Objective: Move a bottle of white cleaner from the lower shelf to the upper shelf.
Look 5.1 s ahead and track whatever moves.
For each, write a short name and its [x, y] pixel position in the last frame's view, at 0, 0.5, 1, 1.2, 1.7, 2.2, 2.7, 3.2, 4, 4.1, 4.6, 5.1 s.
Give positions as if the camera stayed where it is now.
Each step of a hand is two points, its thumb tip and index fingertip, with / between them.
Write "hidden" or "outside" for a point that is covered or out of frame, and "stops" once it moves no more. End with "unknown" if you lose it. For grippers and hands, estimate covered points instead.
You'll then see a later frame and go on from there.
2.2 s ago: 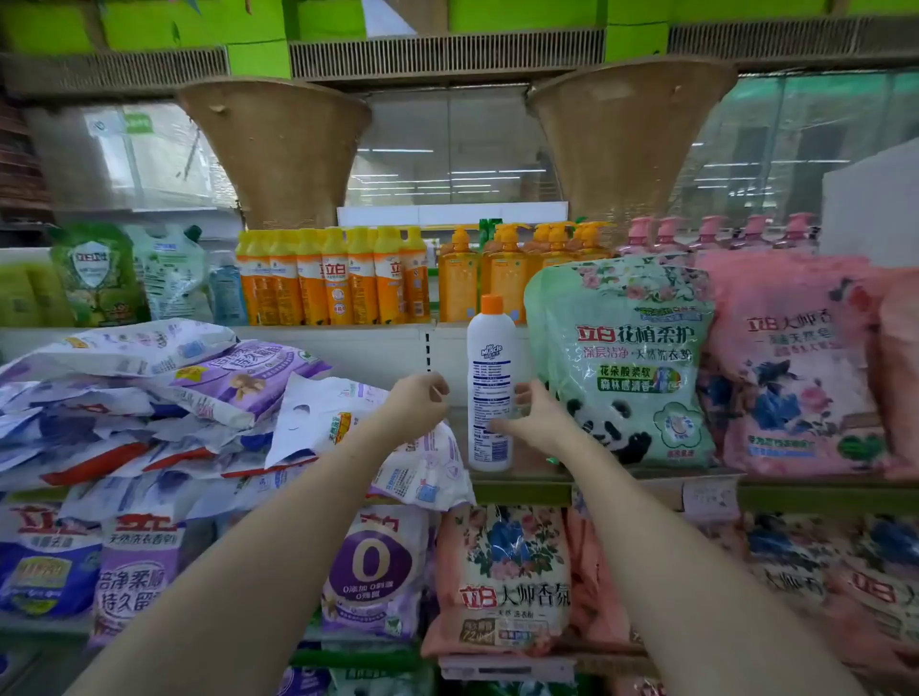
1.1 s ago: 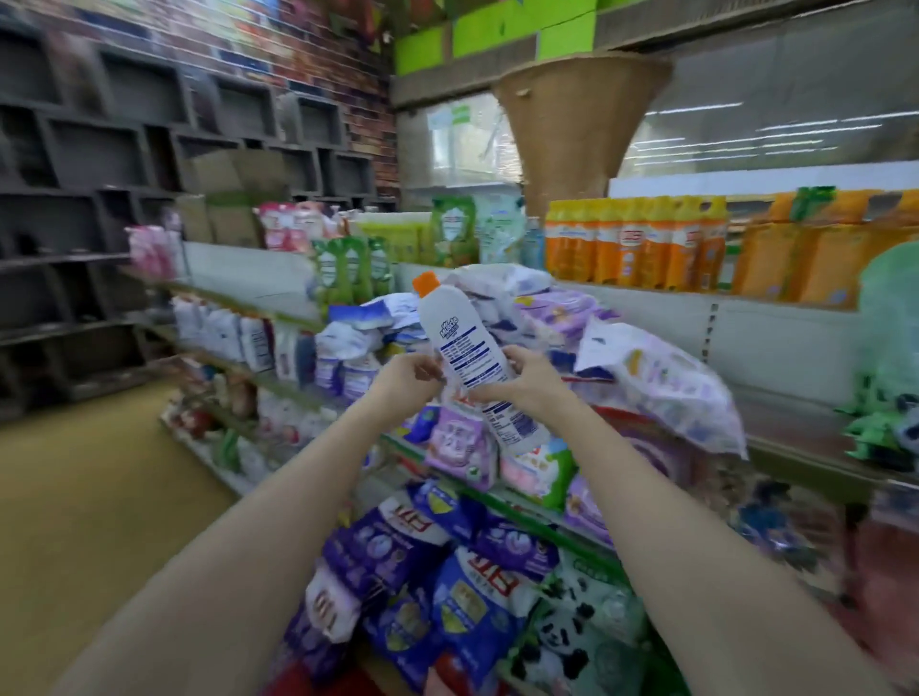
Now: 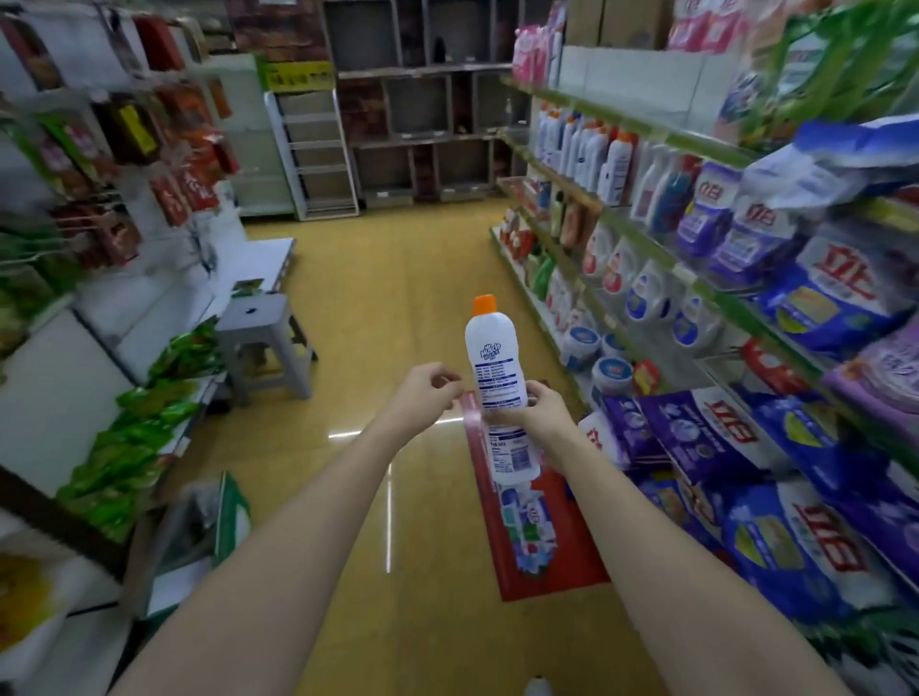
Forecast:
white cleaner bottle with orange cap: [500, 390] [534, 362] [487, 306] [458, 286] [447, 264] [462, 218] [451, 200] [429, 187] [455, 144] [461, 136] [487, 101] [492, 74]
left hand: [458, 387]/[459, 385] [498, 338]/[501, 353] [498, 307]/[492, 318] [480, 284]/[466, 302] [448, 256]/[447, 268] [462, 200]/[464, 220] [446, 190]/[454, 202] [426, 180]/[431, 190] [461, 137]/[459, 144] [467, 130]/[465, 135] [493, 95]/[493, 97] [498, 66]/[500, 68]
right hand: [482, 423]/[498, 397] [518, 377]/[522, 371] [477, 334]/[490, 331] [452, 318]/[469, 310] [451, 272]/[459, 277] [467, 227]/[467, 235] [451, 206]/[450, 216] [428, 194]/[428, 198] [448, 155]/[451, 158] [454, 147]/[457, 150] [481, 115]/[487, 115] [488, 87]/[492, 86]

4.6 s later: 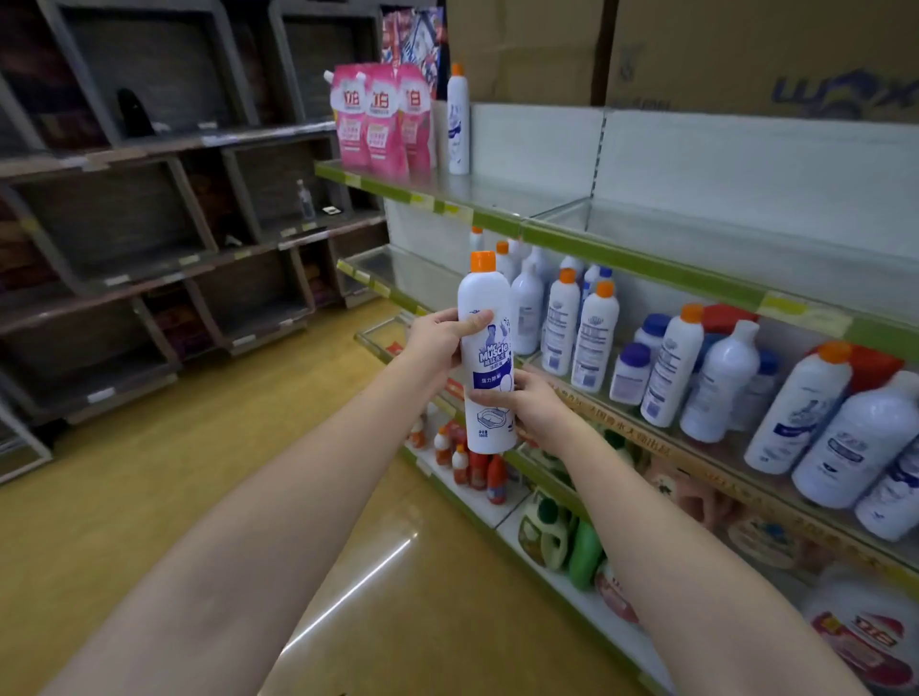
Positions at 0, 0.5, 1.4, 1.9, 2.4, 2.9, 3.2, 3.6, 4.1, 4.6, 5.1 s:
white cleaner bottle with orange cap: [487, 354] [414, 226] [403, 123] [431, 116] [429, 124] [432, 125] [439, 125] stops
left hand: [492, 322]/[486, 325] [421, 195]/[426, 201] [405, 101]/[409, 105] [432, 94]/[435, 98] [432, 104]/[437, 104] [432, 114]/[438, 105] [438, 113]/[440, 105] [441, 112]/[442, 108] [432, 143]/[431, 144] [460, 180]/[464, 183] [484, 243]/[482, 247]
right hand: [469, 401]/[473, 382] [399, 260]/[410, 253] [394, 158]/[408, 152] [419, 142]/[437, 139] [412, 143]/[437, 144] [423, 162]/[440, 152] [430, 161]/[452, 155] [435, 160]/[460, 152] [443, 159]/[455, 155] [475, 200]/[469, 191] [497, 267]/[497, 267]

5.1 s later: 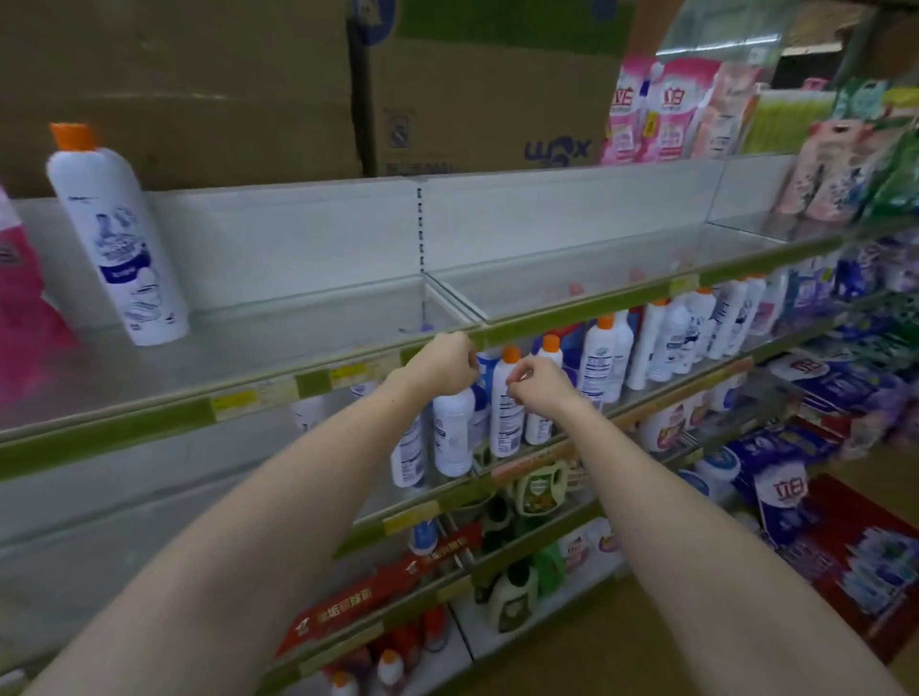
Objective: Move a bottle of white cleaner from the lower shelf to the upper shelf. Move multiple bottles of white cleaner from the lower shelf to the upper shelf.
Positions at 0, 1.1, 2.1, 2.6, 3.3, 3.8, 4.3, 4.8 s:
white cleaner bottle with orange cap: [544, 387] [544, 387] [555, 392] [553, 414] [495, 465] [463, 476] [448, 512] [451, 546]
left hand: [465, 373]/[463, 381] [535, 402]/[534, 404] [546, 420]/[530, 413] [558, 450]/[529, 429] [526, 493]/[506, 476] [498, 498]/[466, 491] [498, 544]/[439, 509] [495, 596]/[456, 559]
right hand: [512, 387]/[510, 387] [562, 398]/[565, 388] [552, 394]/[544, 374] [547, 399]/[531, 380] [467, 436]/[464, 411] [427, 470]/[424, 422] [441, 484]/[419, 460] [431, 483]/[397, 483]

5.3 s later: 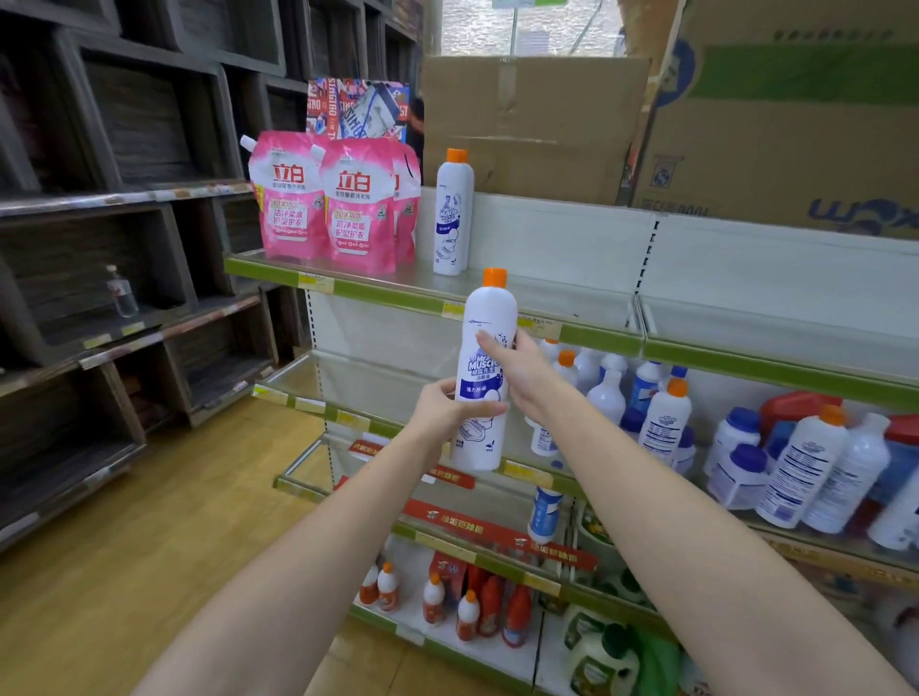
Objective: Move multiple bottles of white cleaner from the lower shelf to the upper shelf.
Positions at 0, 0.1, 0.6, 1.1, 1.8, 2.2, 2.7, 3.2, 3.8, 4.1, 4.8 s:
white cleaner bottle with orange cap: [484, 372] [481, 358] [472, 267] [459, 207] [446, 220] stops
left hand: [506, 412]/[493, 391] [501, 401]/[487, 377] [487, 311]/[474, 292] [468, 243]/[462, 227] [452, 248]/[450, 239] [456, 245]/[448, 238] [453, 245]/[437, 239] [436, 259]/[432, 259] [480, 370]/[479, 373] [497, 405]/[498, 407] [569, 457]/[567, 461]
right hand: [475, 338]/[482, 339] [471, 326]/[478, 327] [469, 241]/[471, 242] [454, 187]/[462, 186] [437, 205]/[450, 205] [438, 204]/[456, 206] [441, 216]/[459, 209] [468, 251]/[471, 248] [520, 386]/[523, 386] [530, 426]/[535, 426] [618, 486]/[621, 479]

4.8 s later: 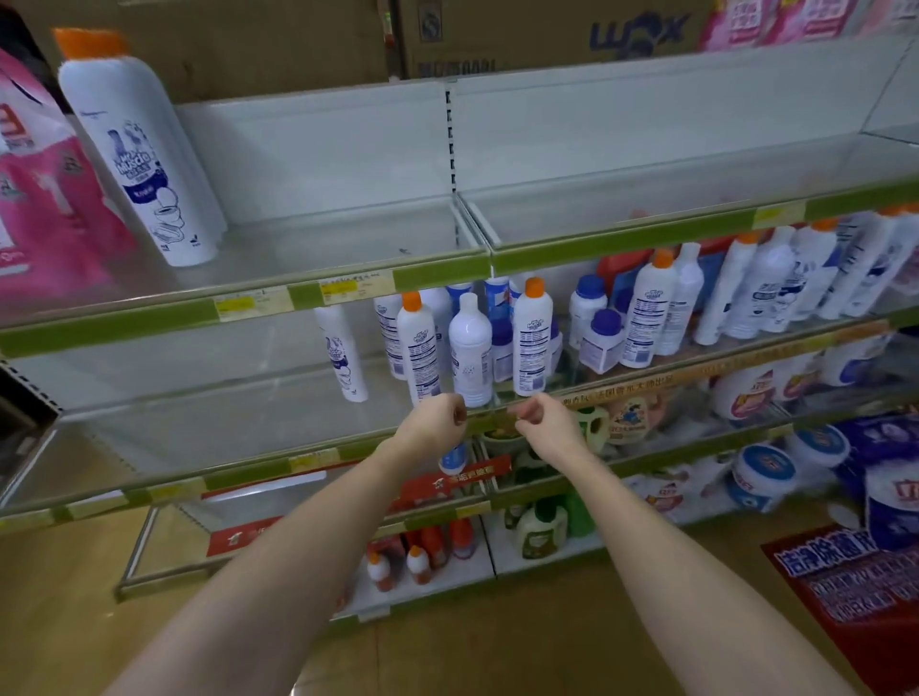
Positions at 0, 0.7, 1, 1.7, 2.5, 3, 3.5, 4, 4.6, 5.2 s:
white cleaner bottle with orange cap: [533, 337] [533, 337] [533, 331] [535, 336] [577, 409] [595, 440] [626, 460] [655, 438] [657, 424] [623, 329]
left hand: [459, 419]/[460, 425] [523, 358]/[517, 348] [538, 335]/[516, 313] [550, 330]/[516, 314] [566, 383]/[547, 384] [605, 423]/[578, 432] [613, 417]/[581, 432] [614, 388]/[595, 408] [637, 376]/[608, 386] [607, 275]/[574, 292]
right hand: [518, 421]/[517, 413] [553, 361]/[556, 349] [554, 354]/[550, 338] [546, 370]/[542, 350] [583, 448]/[567, 434] [601, 509]/[621, 460] [628, 492]/[635, 460] [667, 450]/[642, 461] [656, 458]/[631, 447] [613, 370]/[579, 359]

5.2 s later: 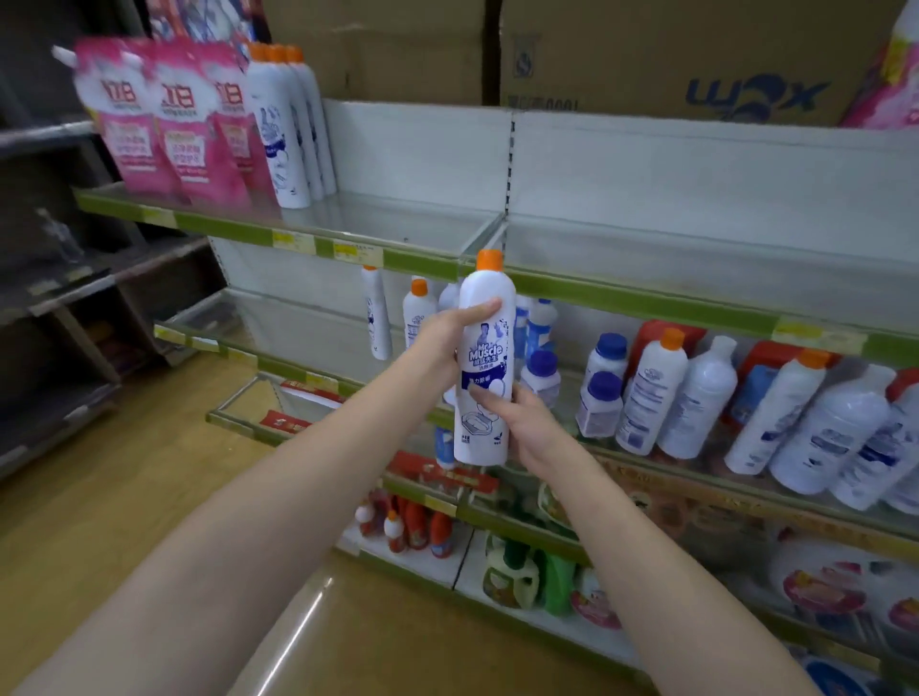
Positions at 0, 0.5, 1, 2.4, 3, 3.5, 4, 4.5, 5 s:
white cleaner bottle with orange cap: [485, 359] [383, 224] [328, 142] [348, 135] [350, 140] [350, 140] [350, 140] [350, 140] hidden
left hand: [507, 311]/[496, 321] [392, 176]/[380, 182] [316, 93]/[315, 95] [346, 120]/[326, 80] [362, 162]/[364, 162] [495, 207]/[497, 212] [642, 293]/[636, 296] [642, 381]/[632, 377] [632, 381]/[630, 379]
right hand: [468, 393]/[472, 379] [372, 262]/[388, 251] [319, 182]/[338, 174] [343, 164]/[363, 166] [399, 195]/[405, 191] [553, 231]/[551, 229] [696, 327]/[696, 325] [690, 394]/[689, 396] [673, 411]/[683, 411]

